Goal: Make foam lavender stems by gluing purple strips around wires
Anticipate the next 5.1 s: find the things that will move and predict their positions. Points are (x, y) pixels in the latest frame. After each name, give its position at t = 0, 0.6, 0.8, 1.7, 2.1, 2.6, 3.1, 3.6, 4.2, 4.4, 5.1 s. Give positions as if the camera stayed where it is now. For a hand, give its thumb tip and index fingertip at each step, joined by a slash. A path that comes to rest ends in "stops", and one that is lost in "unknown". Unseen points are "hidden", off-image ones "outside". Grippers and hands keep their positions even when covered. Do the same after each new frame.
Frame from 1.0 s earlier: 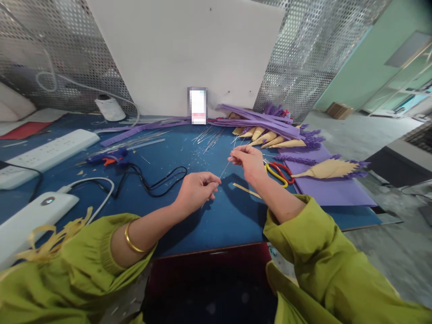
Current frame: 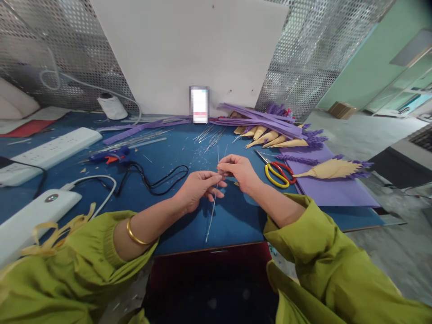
thin metal wire: (215, 195) (211, 195) (210, 195) (210, 197) (210, 197) (212, 198) (205, 207) (204, 208) (194, 212) (188, 213) (184, 212)
left hand: (224, 177)/(225, 179) (221, 177)/(223, 181) (223, 178)/(223, 182) (224, 178)/(225, 181) (223, 179)/(225, 183) (225, 177)/(227, 180) (223, 177)/(225, 178) (223, 180)/(222, 182) (219, 172)/(218, 176) stops
right hand: (218, 165)/(222, 164) (219, 161)/(218, 158) (219, 162)/(223, 149) (223, 157)/(220, 148) (223, 157)/(228, 155) (224, 154)/(225, 153) (220, 160)/(220, 155) (220, 163)/(223, 163) (216, 164)/(220, 165) (218, 161)/(219, 162) (221, 160)/(222, 164)

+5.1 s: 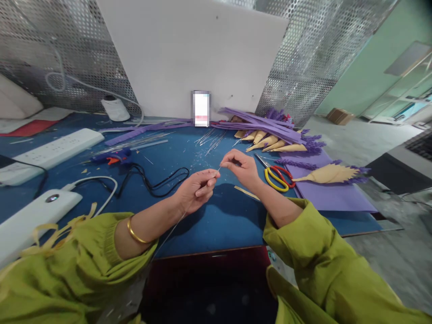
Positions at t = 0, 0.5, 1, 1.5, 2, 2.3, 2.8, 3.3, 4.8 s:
left hand: (217, 175)/(218, 177) (219, 186)/(220, 191) (220, 181)/(221, 186) (219, 173)/(218, 176) (221, 175)/(220, 180) (223, 185)/(224, 189) (223, 177)/(222, 182) (223, 180)/(223, 185) (217, 175)/(219, 179)
right hand: (223, 163)/(223, 167) (218, 179)/(225, 181) (216, 178)/(221, 180) (221, 168)/(221, 168) (221, 171)/(224, 173) (223, 184)/(226, 186) (221, 174)/(223, 176) (224, 178)/(225, 179) (223, 170)/(223, 174)

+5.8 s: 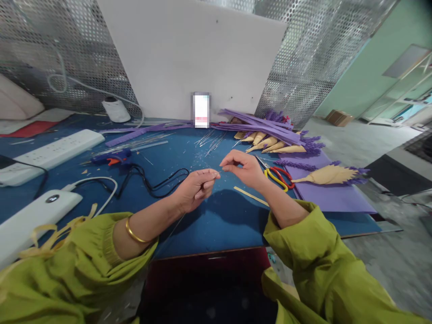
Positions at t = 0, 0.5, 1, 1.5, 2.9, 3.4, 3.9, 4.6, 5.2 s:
thin metal wire: (184, 216) (181, 217) (186, 216) (186, 216) (216, 176) (219, 180) (223, 181) (222, 172) (224, 166)
left hand: (218, 174)/(219, 179) (218, 176)/(219, 181) (224, 180)/(222, 186) (218, 172)/(218, 178) (220, 176)/(219, 180) (224, 181)/(223, 184) (225, 187)/(222, 189) (223, 179)/(222, 183) (219, 176)/(217, 180)
right hand: (224, 166)/(223, 168) (224, 170)/(222, 175) (224, 179)/(225, 183) (221, 170)/(220, 172) (227, 157)/(230, 163) (235, 151)/(235, 157) (246, 147)/(244, 152) (232, 153)/(229, 157) (243, 145)/(242, 150)

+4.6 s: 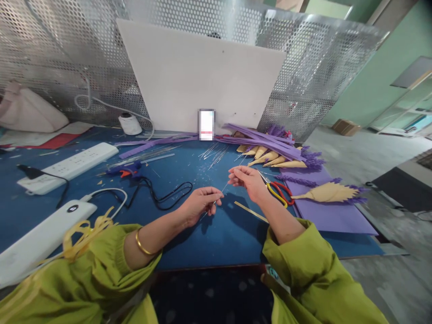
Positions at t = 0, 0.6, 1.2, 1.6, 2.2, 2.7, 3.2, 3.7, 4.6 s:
thin metal wire: (223, 189) (225, 183) (245, 163) (236, 177) (235, 176) (233, 185) stops
purple foam strip: (144, 147) (144, 147) (144, 147) (144, 147) (136, 151) (183, 108) (192, 223) (139, 222) (120, 251)
left hand: (224, 195)/(222, 198) (220, 192)/(219, 196) (215, 180)/(215, 178) unknown
right hand: (233, 171)/(231, 173) (243, 163)/(243, 167) (238, 167)/(237, 169) (236, 176)/(234, 172) (236, 178)/(235, 173) (234, 175)/(234, 176) (199, 212)/(200, 217) (168, 248)/(178, 254) (186, 247)/(187, 262)

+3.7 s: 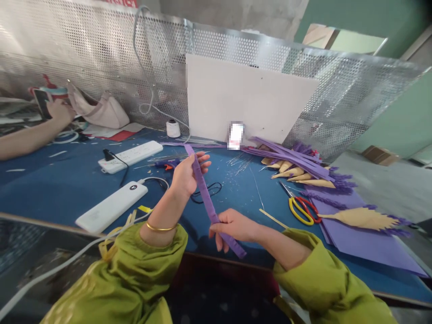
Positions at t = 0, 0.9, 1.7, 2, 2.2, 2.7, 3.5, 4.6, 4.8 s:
purple foam strip: (206, 196) (208, 208) (220, 230) (229, 217) (238, 211) (244, 218) (238, 213) (211, 215) (211, 214)
left hand: (196, 156)/(203, 154) (207, 154)/(203, 162) (246, 190)/(236, 192) (244, 187)/(242, 194) (245, 197)/(245, 199) (247, 211)/(246, 213) (235, 181)/(232, 184) (223, 170)/(227, 174) (221, 172)/(225, 178)
right hand: (208, 231)/(212, 240) (229, 229)/(225, 245) (239, 182)/(240, 187) (250, 175)/(250, 183) (262, 168)/(261, 176) (257, 170)/(257, 177) (232, 189)/(232, 192) unknown

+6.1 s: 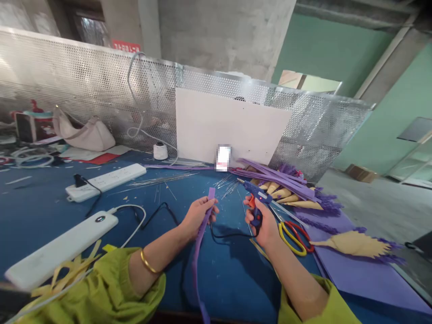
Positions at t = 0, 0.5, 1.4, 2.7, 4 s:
purple foam strip: (197, 250) (200, 239) stops
blue hot glue gun: (256, 197) (249, 204) (248, 204) stops
left hand: (218, 199)/(217, 203) (219, 202)/(218, 208) (217, 205)/(218, 211) (218, 206)/(218, 213) (210, 196)/(210, 202)
right hand: (255, 199)/(249, 200) (247, 203)/(242, 205) (247, 204)/(242, 207) (247, 205)/(241, 207) (241, 208)/(239, 210)

